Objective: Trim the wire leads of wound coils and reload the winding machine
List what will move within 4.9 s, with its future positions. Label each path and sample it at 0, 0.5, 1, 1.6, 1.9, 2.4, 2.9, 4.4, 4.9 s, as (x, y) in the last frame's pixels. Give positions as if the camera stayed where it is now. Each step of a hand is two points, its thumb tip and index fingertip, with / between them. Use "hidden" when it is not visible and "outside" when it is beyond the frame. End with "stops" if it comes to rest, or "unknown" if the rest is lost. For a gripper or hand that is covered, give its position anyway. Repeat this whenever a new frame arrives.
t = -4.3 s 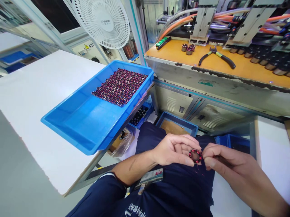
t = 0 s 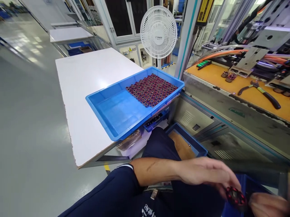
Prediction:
red-wire wound stator coil: (236, 197) (237, 180) (234, 174) (238, 176) (228, 174) (229, 172) (218, 164) (208, 138) (210, 144)
green and black wire cutters: (258, 89) (258, 89) (258, 89) (258, 89) (258, 89) (258, 89) (258, 89) (259, 92) (233, 175)
left hand: (228, 183)/(232, 187) (235, 194)/(225, 174) (235, 189)/(231, 174) (220, 163)/(219, 151) (245, 195)/(240, 172) (234, 186)/(235, 172) (225, 173)/(232, 171) (210, 144)/(212, 140) (212, 150)/(214, 148)

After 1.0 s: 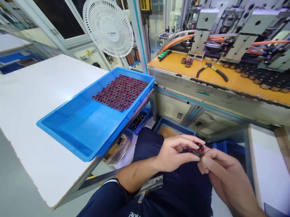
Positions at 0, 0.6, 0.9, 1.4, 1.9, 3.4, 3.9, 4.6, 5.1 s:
red-wire wound stator coil: (200, 149) (204, 150) (197, 151) (197, 149) (187, 146) (169, 126) (174, 131) (181, 142) (182, 141)
green and black wire cutters: (211, 68) (211, 68) (211, 68) (211, 68) (211, 68) (212, 70) (206, 149) (197, 158) (197, 158)
left hand: (201, 162)/(197, 150) (190, 144)/(188, 133) (209, 165)/(205, 146) (201, 160)/(201, 147) (193, 152)/(198, 147) (171, 132)/(173, 127) (176, 136)/(178, 134) (181, 146)/(183, 142) (182, 146)/(183, 142)
right hand: (204, 157)/(206, 170) (204, 149)/(208, 146) (200, 155)/(201, 152) (204, 157)/(204, 158) (212, 154)/(212, 147) (204, 72)/(214, 72) (204, 157)/(203, 142) (197, 176)/(191, 154) (199, 176)/(191, 155)

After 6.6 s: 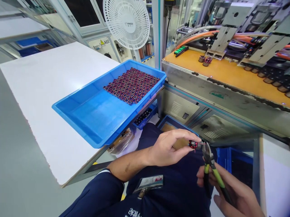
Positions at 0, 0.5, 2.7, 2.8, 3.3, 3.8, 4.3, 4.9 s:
red-wire wound stator coil: (207, 61) (207, 61) (207, 61) (207, 61) (207, 61) (203, 62) (187, 99) (194, 136)
green and black wire cutters: (210, 164) (209, 165) hidden (229, 72) (236, 65) (234, 71) stops
left hand: (195, 151)/(196, 140) (194, 151)/(195, 140) (131, 104)/(131, 96) (133, 95)/(134, 86) (200, 67)/(198, 61) (208, 63)/(207, 49) (195, 104)/(191, 83) (200, 149)/(195, 119)
right hand: (215, 193)/(208, 162) (210, 186)/(202, 163) unknown

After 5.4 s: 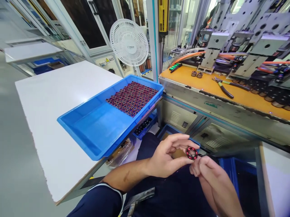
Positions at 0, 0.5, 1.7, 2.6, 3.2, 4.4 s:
red-wire wound stator coil: (191, 153) (194, 159) (199, 175) (197, 176) stops
left hand: (194, 164)/(191, 138) (194, 170)/(199, 154) (199, 187)/(206, 172) (197, 190)/(201, 172) (195, 200)/(201, 171) (197, 192)/(201, 176)
right hand: (202, 161)/(200, 170) (209, 166)/(206, 176) (203, 166)/(203, 164) (201, 175)/(205, 183) (204, 182)/(203, 187) (209, 183)/(203, 180)

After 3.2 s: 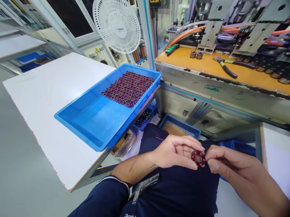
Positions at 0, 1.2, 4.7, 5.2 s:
red-wire wound stator coil: (198, 158) (198, 158) (202, 154) (193, 144)
left hand: (198, 179)/(204, 153) (200, 172)/(204, 157) (197, 154)/(204, 151) (195, 156)/(188, 144)
right hand: (206, 162)/(206, 167) (212, 163)/(206, 161) unknown

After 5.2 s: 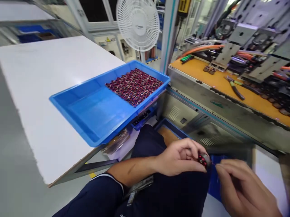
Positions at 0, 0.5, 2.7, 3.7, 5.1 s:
red-wire wound stator coil: (203, 160) (207, 157) (203, 157) (188, 142) (194, 145)
green and black wire cutters: (234, 83) (234, 83) (234, 83) (237, 85) (204, 169)
left hand: (206, 174)/(196, 158) (207, 169)/(205, 156) (209, 168)/(211, 162) (190, 147)/(193, 145) (195, 150)/(197, 147)
right hand: (217, 170)/(217, 168) (211, 167)/(211, 175) (220, 167)/(215, 160) (231, 89)/(241, 94) (204, 190)/(200, 164)

